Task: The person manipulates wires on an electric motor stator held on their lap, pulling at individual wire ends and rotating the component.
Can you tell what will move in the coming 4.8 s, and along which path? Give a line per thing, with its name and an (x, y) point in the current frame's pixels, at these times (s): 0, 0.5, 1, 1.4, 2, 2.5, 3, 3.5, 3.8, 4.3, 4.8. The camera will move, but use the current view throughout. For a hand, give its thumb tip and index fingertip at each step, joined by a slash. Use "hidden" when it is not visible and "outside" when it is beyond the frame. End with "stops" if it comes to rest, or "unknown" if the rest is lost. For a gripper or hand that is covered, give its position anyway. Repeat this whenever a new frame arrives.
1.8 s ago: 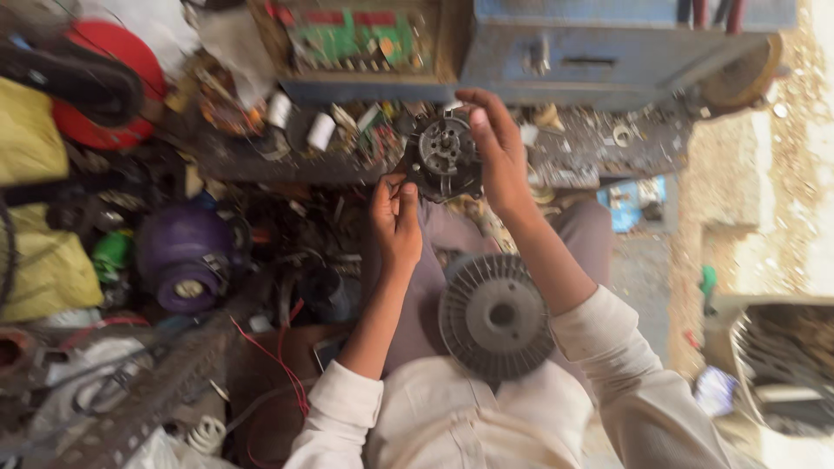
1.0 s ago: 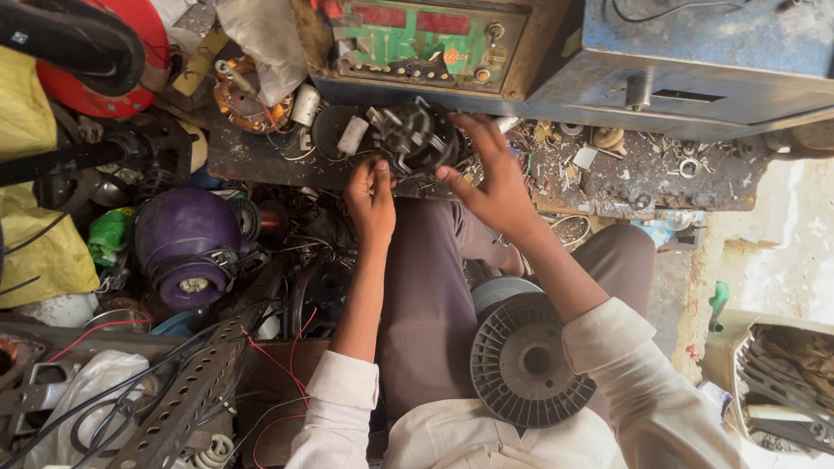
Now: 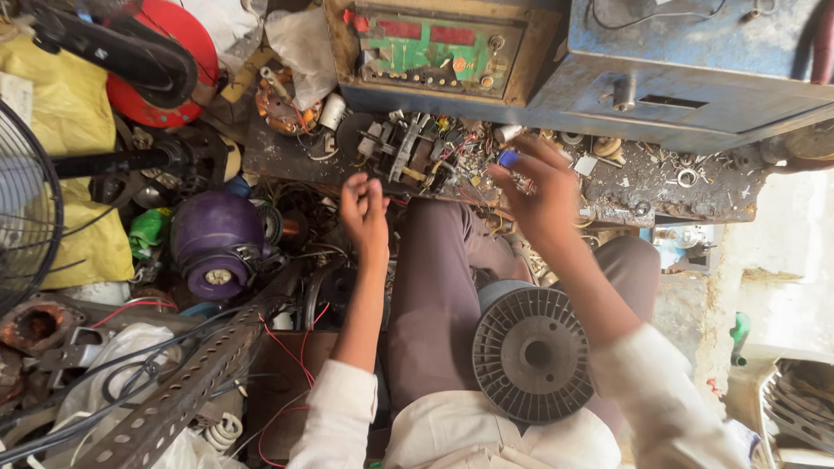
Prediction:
round stator with copper coils: (285, 102) (285, 102) (260, 119) (232, 173) (597, 365) (587, 361) (573, 352) stops
left hand: (376, 185)/(371, 177) (275, 94)/(244, 75) (253, 96)/(238, 86) (222, 149)/(210, 142) (595, 364)/(595, 350) (543, 359)/(545, 338) (540, 364)/(540, 342) (538, 359)/(540, 347) (536, 356)/(535, 349) (537, 353)/(529, 343) (537, 355)/(533, 349)
right hand: (493, 170)/(508, 155) (687, 321)/(684, 316) (706, 349)/(685, 346) (699, 363)/(686, 360) (697, 406)/(679, 395) (562, 389)/(570, 375) (586, 395)/(598, 393) (557, 393)/(564, 377) (561, 389)/(567, 381) (567, 401)/(577, 395) (566, 402)/(576, 397)

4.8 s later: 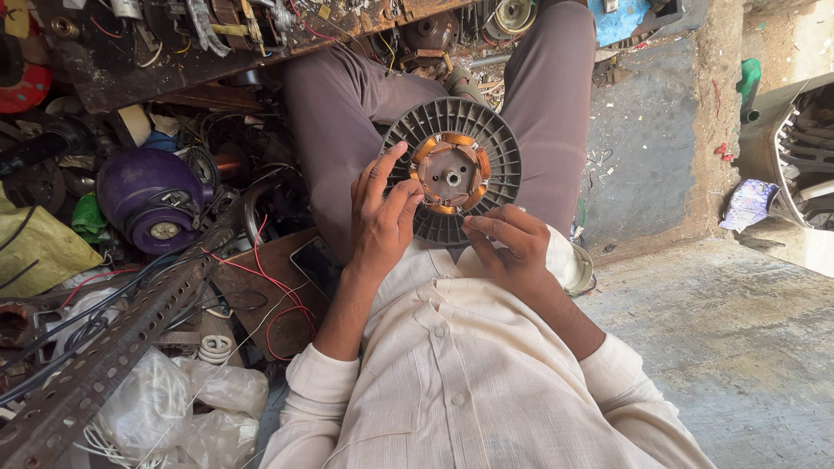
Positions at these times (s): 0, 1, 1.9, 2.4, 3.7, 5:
left hand: (421, 194)/(419, 191) (419, 201)/(413, 193) (423, 194)/(421, 185) (426, 182)/(421, 173) (476, 215)/(454, 179) (467, 222)/(452, 176)
right hand: (470, 228)/(469, 219) (478, 226)/(480, 221) (494, 198)/(498, 192) (528, 189)/(535, 182) (671, 459)/(662, 443) (624, 466)/(615, 456)

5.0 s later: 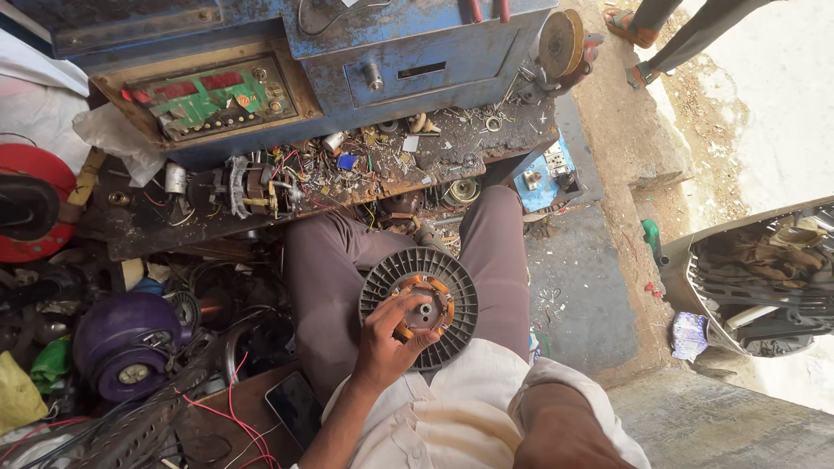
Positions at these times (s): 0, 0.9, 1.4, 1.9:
round stator with copper coils: (421, 309) (410, 324) (411, 317) (411, 317)
left hand: (440, 335)/(425, 299) (437, 336)/(430, 314) (392, 351)/(380, 337) (364, 335)/(356, 323)
right hand: outside (350, 98)/(336, 90) unknown

